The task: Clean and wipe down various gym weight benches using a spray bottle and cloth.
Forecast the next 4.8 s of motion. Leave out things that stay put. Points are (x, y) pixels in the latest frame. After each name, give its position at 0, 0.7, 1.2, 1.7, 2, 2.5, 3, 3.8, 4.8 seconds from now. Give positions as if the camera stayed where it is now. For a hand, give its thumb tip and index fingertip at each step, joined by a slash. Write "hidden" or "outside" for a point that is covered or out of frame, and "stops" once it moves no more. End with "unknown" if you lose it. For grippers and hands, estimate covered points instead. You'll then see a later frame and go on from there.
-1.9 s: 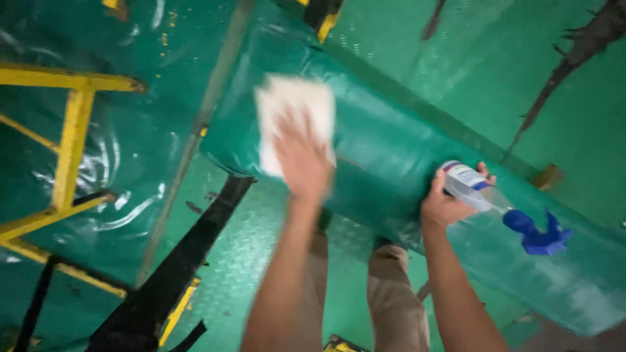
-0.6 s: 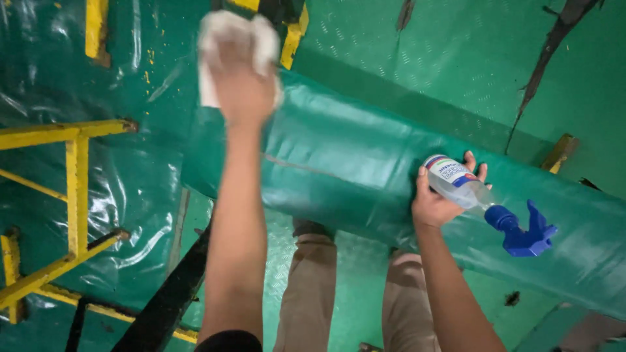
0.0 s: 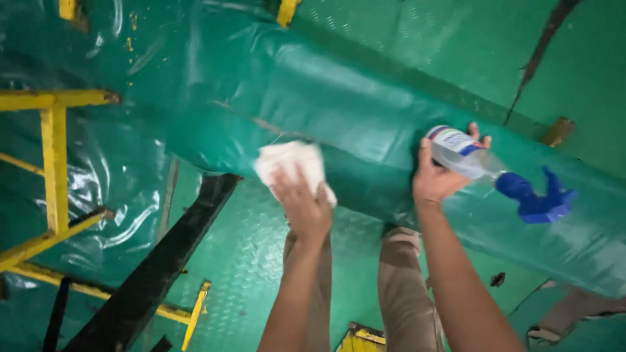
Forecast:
white cloth: (291, 168) (281, 173) (230, 64) (306, 141) (318, 83) (333, 171) (380, 162) (399, 179) (377, 192)
clear spray bottle with blue trigger: (487, 169) (483, 168) (472, 180) (465, 186) (470, 184) (497, 182) (451, 178) (266, 102) (226, 159)
left hand: (327, 179)/(306, 153) (302, 182)/(272, 169) (260, 68)/(244, 34) (335, 160)/(326, 130) (360, 89)/(354, 62) (358, 196)/(351, 167) (423, 201)/(414, 156) (302, 111)/(278, 88) (285, 130)/(225, 108)
right hand: (422, 141)/(486, 138) (422, 138)/(480, 141) (415, 154)/(475, 145) (413, 150)/(451, 144) (417, 153)/(467, 142) (441, 157)/(497, 154) (384, 155)/(422, 140) (305, 145)/(340, 103) (350, 214)/(365, 189)

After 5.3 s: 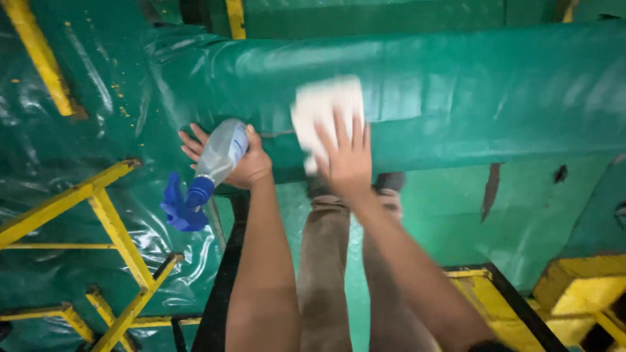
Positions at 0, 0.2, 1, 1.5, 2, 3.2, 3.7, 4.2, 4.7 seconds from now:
white cloth: (329, 115) (352, 150) (424, 84) (417, 127) (457, 53) (570, 4) (610, 65) (610, 123) outside
clear spray bottle with blue trigger: (209, 171) (209, 167) (328, 119) (332, 108) (327, 111) (439, 118) (435, 131) (428, 127) (491, 107)
left hand: (251, 121)/(189, 122) (250, 118)/(190, 121) (352, 101)/(297, 65) (358, 84)/(301, 44) (360, 86)/(304, 54) (470, 101)/(423, 67) (470, 99)/(424, 73) (467, 96)/(422, 71) (548, 109)/(472, 84)
right hand: (317, 154)/(317, 121) (341, 178)/(343, 151) (394, 114)/(414, 77) (398, 161)/(407, 129) (421, 90)/(441, 51) (536, 21)/outside (557, 97)/(600, 61) (562, 147)/(590, 115) outside

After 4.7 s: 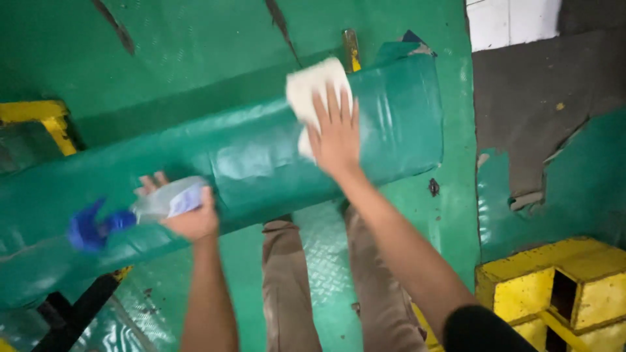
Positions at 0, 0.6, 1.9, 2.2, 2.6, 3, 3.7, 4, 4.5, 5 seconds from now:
white cloth: (319, 98) (332, 78) (390, 43) (426, 94) (330, 190) (168, 253) outside outside outside outside
clear spray bottle with blue trigger: (147, 207) (286, 166) (279, 170) (276, 170) (253, 174) outside outside outside outside hidden
left hand: (207, 192)/(140, 186) (310, 137)/(258, 121) (306, 139)/(257, 122) (304, 139)/(252, 121) (297, 179)/(250, 155) (169, 315)/(115, 297) outside outside outside unknown
right hand: (308, 125)/(316, 92) (321, 66)/(336, 72) (383, 58)/(390, 28) (426, 104)/(431, 88) (328, 187)/(324, 174) (205, 233)/(183, 230) outside outside outside outside

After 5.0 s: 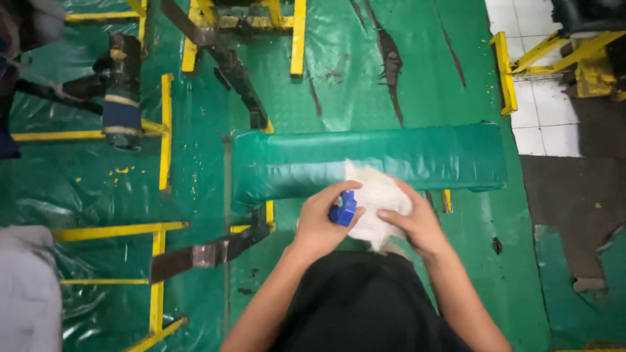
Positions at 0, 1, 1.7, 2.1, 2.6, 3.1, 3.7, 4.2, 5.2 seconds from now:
white cloth: (378, 206) (442, 142) (273, 123) (256, 164) (426, 142) (497, 118) (299, 133) (245, 181) (504, 134)
clear spray bottle with blue trigger: (341, 212) (339, 191) (296, 212) (291, 210) (352, 191) (362, 191) (302, 214) (275, 227) (414, 194)
left hand: (364, 211)/(358, 186) (353, 186)/(343, 180) (302, 209)/(294, 201) (304, 211)/(286, 199) (361, 197)/(351, 179) (371, 197)/(361, 180) (311, 218)/(300, 201) (282, 232)/(271, 214) (425, 200)/(411, 183)
right hand: (381, 214)/(389, 181) (447, 137)/(452, 130) (266, 130)/(266, 119) (257, 176)/(247, 164) (417, 155)/(422, 140) (492, 118)/(503, 111) (290, 141)/(293, 129) (244, 192)/(237, 180) (502, 133)/(513, 125)

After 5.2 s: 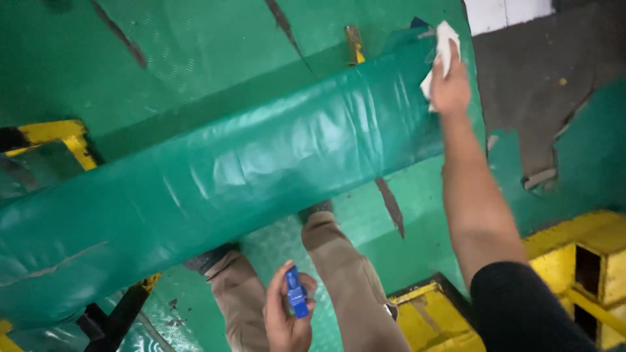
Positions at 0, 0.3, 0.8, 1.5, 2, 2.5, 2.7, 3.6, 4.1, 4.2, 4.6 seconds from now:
white cloth: (440, 61) (448, 101) (225, 232) (218, 134) (170, 126) outside (216, 197) outside outside outside outside
clear spray bottle with blue trigger: (294, 293) (259, 298) outside outside outside outside outside outside hidden hidden hidden
left hand: (315, 300)/(288, 265) (279, 300)/(253, 274) outside/(138, 347) outside (69, 351)/(37, 326) outside outside unknown
right hand: (437, 61)/(455, 38) (448, 95)/(451, 92) (260, 219)/(234, 206) (233, 135)/(223, 120) (154, 136)/(159, 133) outside (230, 226)/(219, 213) outside outside outside outside

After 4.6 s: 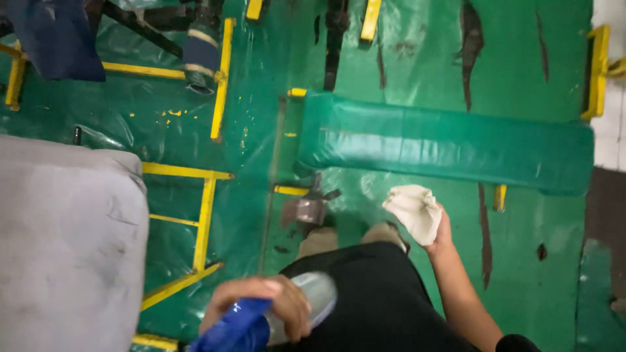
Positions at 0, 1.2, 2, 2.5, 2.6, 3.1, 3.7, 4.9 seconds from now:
white cloth: (415, 211) (300, 231) (315, 213) (352, 220) (355, 220) (398, 200) (406, 199) (408, 202)
clear spray bottle with blue trigger: (279, 313) (69, 180) (296, 169) (383, 177) (397, 178) (417, 169) (417, 153) (423, 145)
left hand: (255, 342)/(268, 286) (102, 186)/(98, 158) (298, 190)/(321, 163) (381, 187)/(395, 182) (397, 190)/(407, 184) (416, 179)/(424, 175) (416, 161)/(422, 157) (422, 156)/(427, 151)
right hand: (428, 199)/(409, 190) (317, 223)/(307, 217) (334, 208)/(318, 196) (366, 224)/(360, 213) (367, 220)/(361, 211) (394, 201)/(404, 204) (414, 199)/(402, 199) (409, 192)/(410, 197)

